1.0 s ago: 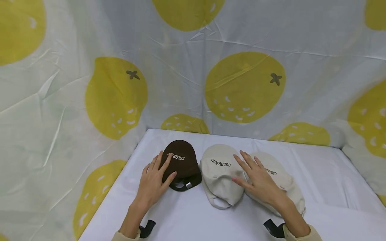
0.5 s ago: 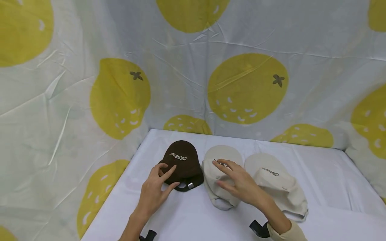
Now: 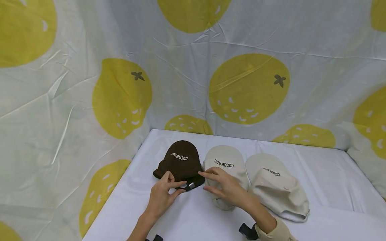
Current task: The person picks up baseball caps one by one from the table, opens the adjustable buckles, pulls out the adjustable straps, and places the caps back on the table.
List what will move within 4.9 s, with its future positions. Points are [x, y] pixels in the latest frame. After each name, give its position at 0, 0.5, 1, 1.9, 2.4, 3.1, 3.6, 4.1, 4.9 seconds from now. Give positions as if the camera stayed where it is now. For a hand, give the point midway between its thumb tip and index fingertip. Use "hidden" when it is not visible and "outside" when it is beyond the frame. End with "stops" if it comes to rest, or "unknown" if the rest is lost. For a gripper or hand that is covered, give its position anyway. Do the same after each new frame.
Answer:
left hand: [181, 188] [181, 190] [182, 190] [182, 189] [184, 185] [182, 182] [182, 181] [184, 181] [187, 179]

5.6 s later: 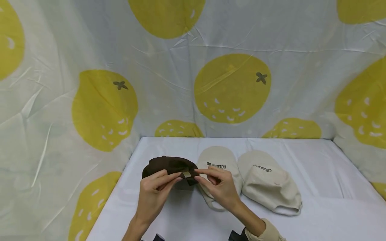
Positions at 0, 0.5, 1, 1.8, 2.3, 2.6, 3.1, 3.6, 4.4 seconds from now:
dark brown baseball cap: [171, 167] [172, 162] [172, 160] [171, 161] [171, 162] [170, 167] [170, 174] [170, 174] [176, 174]
left hand: [177, 178] [178, 173] [179, 170] [181, 172] [189, 167] [191, 168] [191, 170] [189, 169] [179, 162]

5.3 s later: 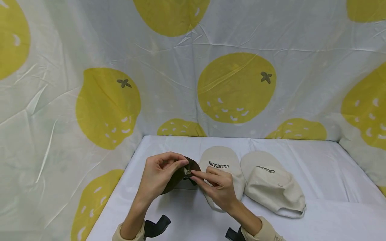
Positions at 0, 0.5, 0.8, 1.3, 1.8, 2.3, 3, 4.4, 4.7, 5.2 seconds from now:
dark brown baseball cap: [177, 174] [177, 174] [176, 174] [175, 167] [172, 167] [171, 168] [172, 169] [172, 172] [172, 174] [173, 176]
left hand: [183, 164] [183, 165] [181, 161] [173, 169] [177, 175] [175, 174] [176, 178] [168, 191] [171, 197] [156, 182]
right hand: [189, 177] [187, 177] [187, 177] [187, 174] [188, 173] [186, 174] [187, 174] [192, 169] stops

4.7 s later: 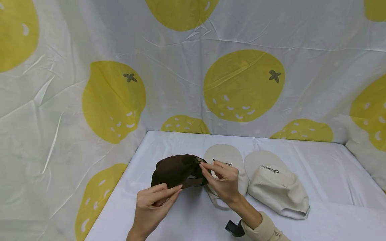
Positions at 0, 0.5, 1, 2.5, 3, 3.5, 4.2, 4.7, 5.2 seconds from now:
dark brown baseball cap: [177, 170] [178, 172] [179, 174] [183, 184] [183, 186] [183, 186] [178, 175] [177, 160] [177, 151]
left hand: [176, 193] [161, 178] [159, 170] [159, 170] [161, 172] [162, 172] [157, 160] [161, 145] [160, 137]
right hand: [198, 166] [198, 167] [199, 168] [195, 174] [187, 177] [184, 179] [180, 164] [182, 149] [182, 138]

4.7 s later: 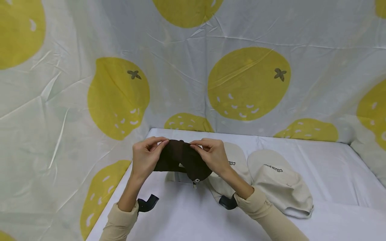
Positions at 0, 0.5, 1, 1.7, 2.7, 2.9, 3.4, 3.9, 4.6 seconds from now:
dark brown baseball cap: [182, 157] [182, 149] [183, 143] [184, 159] [186, 169] stops
left hand: [165, 142] [164, 134] [166, 130] [165, 148] [157, 175] [156, 177] [162, 179] [196, 177] [213, 179]
right hand: [186, 147] [186, 136] [187, 131] [185, 150] [177, 178] [177, 179] [195, 174] [221, 172] [233, 176]

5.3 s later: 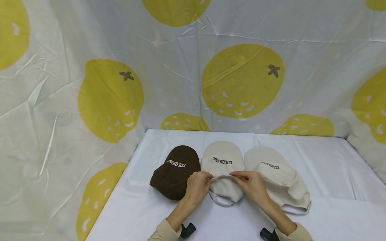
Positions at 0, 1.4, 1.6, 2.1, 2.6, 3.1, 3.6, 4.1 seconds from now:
cream baseball cap: [223, 173] [223, 181] [223, 182] [220, 185] [219, 184] [210, 179] stops
left hand: [209, 180] [210, 167] [210, 166] [210, 166] [207, 163] [199, 156] [195, 154] [196, 151]
right hand: [227, 178] [232, 170] [231, 169] [229, 169] [229, 170] [229, 177] [228, 191] [228, 193]

